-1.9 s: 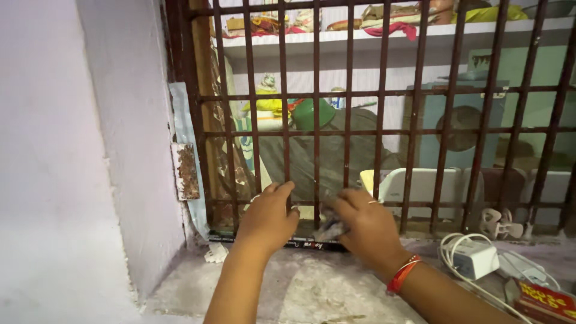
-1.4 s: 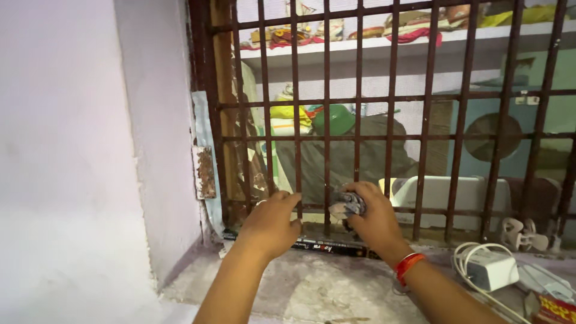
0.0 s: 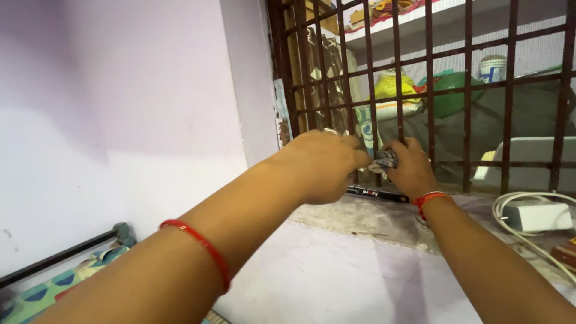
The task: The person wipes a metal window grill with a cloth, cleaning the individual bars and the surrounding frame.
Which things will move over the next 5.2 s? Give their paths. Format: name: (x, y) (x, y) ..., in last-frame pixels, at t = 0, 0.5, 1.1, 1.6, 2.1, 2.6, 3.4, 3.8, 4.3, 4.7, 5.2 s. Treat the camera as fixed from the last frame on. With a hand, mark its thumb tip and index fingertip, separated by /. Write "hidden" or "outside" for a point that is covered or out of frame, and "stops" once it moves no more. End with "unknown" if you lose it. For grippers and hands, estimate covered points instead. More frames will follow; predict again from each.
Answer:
grey patterned cloth: (383, 162) (391, 156) (397, 163) (393, 163) (418, 137) (400, 170) (394, 170) (367, 172) (366, 174) (399, 144) (336, 146)
left hand: (342, 178)/(363, 165) (371, 139)/(347, 116) (373, 153)/(367, 147) (372, 157)/(367, 154) (372, 158)/(369, 146) (375, 155)/(368, 151) (367, 161)/(370, 153) (367, 170)/(372, 152) (366, 170)/(370, 154) (372, 155)/(367, 145) (341, 157)/(326, 128)
right hand: (387, 166)/(384, 148) (397, 165)/(394, 144) (401, 173)/(397, 139) (390, 171)/(396, 151) (418, 154)/(419, 121) (411, 167)/(401, 149) (401, 174)/(395, 153) (376, 168)/(370, 156) (380, 170)/(372, 160) (391, 149)/(404, 129) (350, 168)/(354, 140)

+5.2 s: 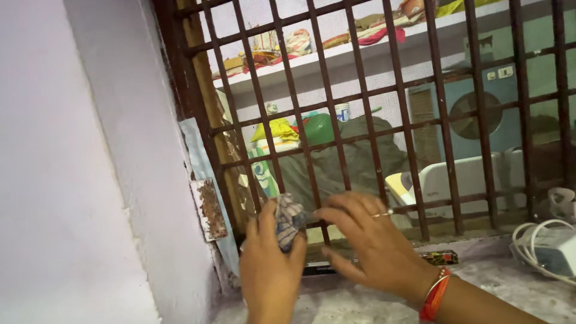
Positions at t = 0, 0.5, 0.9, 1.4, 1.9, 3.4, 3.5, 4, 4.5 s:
grey patterned cloth: (289, 221) (311, 226) (310, 238) (286, 233) (281, 245) (358, 187) (380, 167) (375, 177) (365, 162)
left hand: (300, 235)/(271, 199) (301, 244)/(300, 225) (307, 258)/(300, 235) (287, 247)/(277, 225) (279, 265)/(268, 227) (318, 188)/(296, 176) (312, 190)/(283, 163) (314, 192)/(305, 145) (306, 199)/(303, 144)
right hand: (325, 251)/(323, 211) (341, 224)/(341, 194) (347, 218)/(350, 190) (347, 222)/(349, 194) (348, 224)/(347, 199) (353, 200)/(357, 165) (372, 178)/(380, 145) (368, 187)/(361, 173) (370, 174)/(355, 158)

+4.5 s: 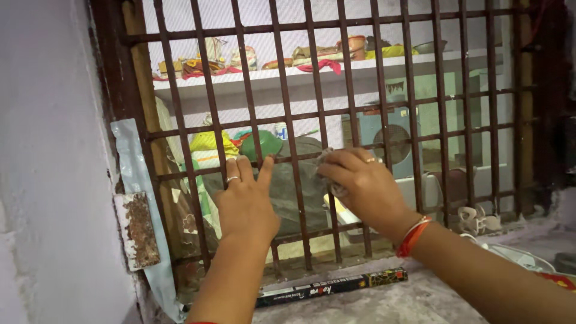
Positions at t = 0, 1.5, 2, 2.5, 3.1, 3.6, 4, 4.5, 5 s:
grey patterned cloth: (331, 176) (337, 256) (316, 255) (352, 229) (353, 233) (367, 189) (353, 234) (362, 182) (370, 240)
left hand: (268, 212)/(267, 154) (264, 216)/(264, 156) (262, 213)/(263, 154) (263, 210)/(264, 153) (261, 215)/(262, 155) (262, 218)/(264, 156) (268, 224)/(265, 156) (268, 227)/(267, 158) (263, 215)/(266, 152)
right hand: (334, 187)/(322, 171) (352, 267)/(334, 257) (327, 256)/(314, 245) (357, 237)/(347, 221) (366, 240)/(351, 222) (360, 192)/(358, 176) (361, 241)/(347, 224) (358, 188)/(352, 167) (390, 250)/(360, 229)

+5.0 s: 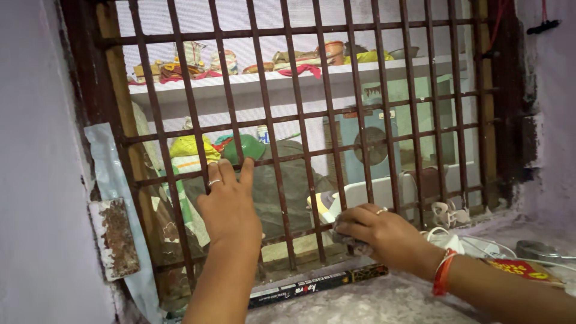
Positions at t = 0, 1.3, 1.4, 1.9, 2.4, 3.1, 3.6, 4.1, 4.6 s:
grey patterned cloth: (349, 237) (366, 259) (360, 247) (368, 231) (379, 225) (373, 207) (368, 208) (372, 208) (388, 228)
left hand: (244, 218)/(246, 155) (246, 212)/(246, 153) (246, 219)/(245, 158) (243, 212)/(245, 156) (245, 221)/(245, 160) (243, 212)/(245, 160) (242, 220)/(243, 162) (241, 223)/(242, 163) (252, 238)/(238, 166)
right hand: (368, 245)/(339, 227) (375, 256)/(346, 248) (378, 252)/(349, 242) (375, 237)/(350, 223) (390, 234)/(363, 216) (379, 221)/(361, 207) (365, 211)/(356, 205) (378, 218)/(362, 210) (393, 239)/(379, 221)

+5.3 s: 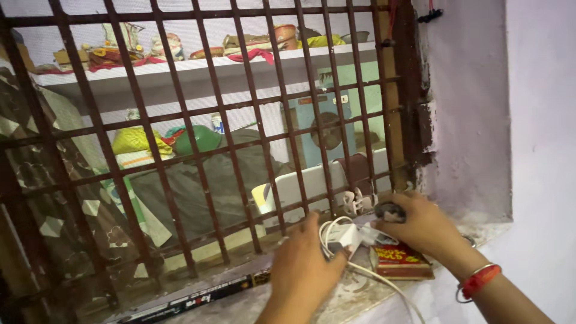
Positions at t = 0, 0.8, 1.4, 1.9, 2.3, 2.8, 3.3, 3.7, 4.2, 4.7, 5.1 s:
grey patterned cloth: (390, 212) (357, 218) (279, 239) (154, 294) (125, 301) (238, 265) (224, 275) (200, 279) (200, 277) (250, 258) (327, 222)
large white charger with coiled cable: (342, 238) (317, 246) (224, 276) (120, 312) (97, 323) outside outside outside outside outside outside
small white charger with cable: (373, 236) (345, 247) (235, 299) outside outside outside outside outside outside outside outside
red matchbox: (400, 259) (359, 276) outside outside outside outside outside outside outside outside outside
left hand: (347, 254)/(310, 213) (322, 267)/(302, 229) (234, 298)/(219, 250) outside/(103, 293) outside/(85, 304) outside outside/(123, 316) outside outside/(167, 318) outside/(145, 295) outside/(169, 288)
right hand: (375, 224)/(382, 204) (348, 221)/(354, 206) (273, 245)/(278, 226) (144, 302)/(156, 273) (117, 312)/(127, 282) (215, 270)/(234, 242) (201, 291)/(224, 268) (186, 295)/(199, 266) (187, 287)/(202, 254) (236, 259)/(252, 229) (317, 229)/(325, 204)

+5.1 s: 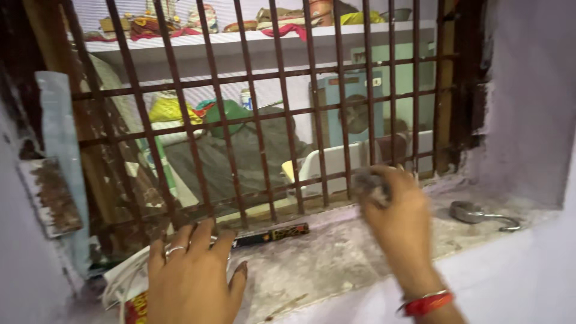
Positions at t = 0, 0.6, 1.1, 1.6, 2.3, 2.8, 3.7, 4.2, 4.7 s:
grey patterned cloth: (371, 187) (458, 218) (278, 248) (278, 205) (314, 142) (315, 130) (323, 178) (318, 198) (332, 178)
small white charger with cable: (215, 265) (204, 267) (193, 269) hidden hidden hidden hidden hidden hidden
metal padlock: (477, 214) (465, 230) (278, 274) (226, 274) hidden hidden hidden hidden hidden
left hand: (240, 271)/(229, 229) (252, 263)/(242, 230) (206, 265)/(191, 241) (214, 245)/(205, 211) (270, 160)/(278, 105) (269, 164)/(279, 112) (285, 189)/(287, 116) (284, 190)/(288, 117) (281, 176)/(285, 109)
right hand: (360, 193)/(369, 171) (445, 223)/(444, 212) (268, 257)/(265, 224) (276, 209)/(275, 191) (304, 155)/(306, 130) (311, 140)/(306, 116) (328, 189)/(314, 170) (328, 198)/(310, 193) (330, 179)/(316, 169)

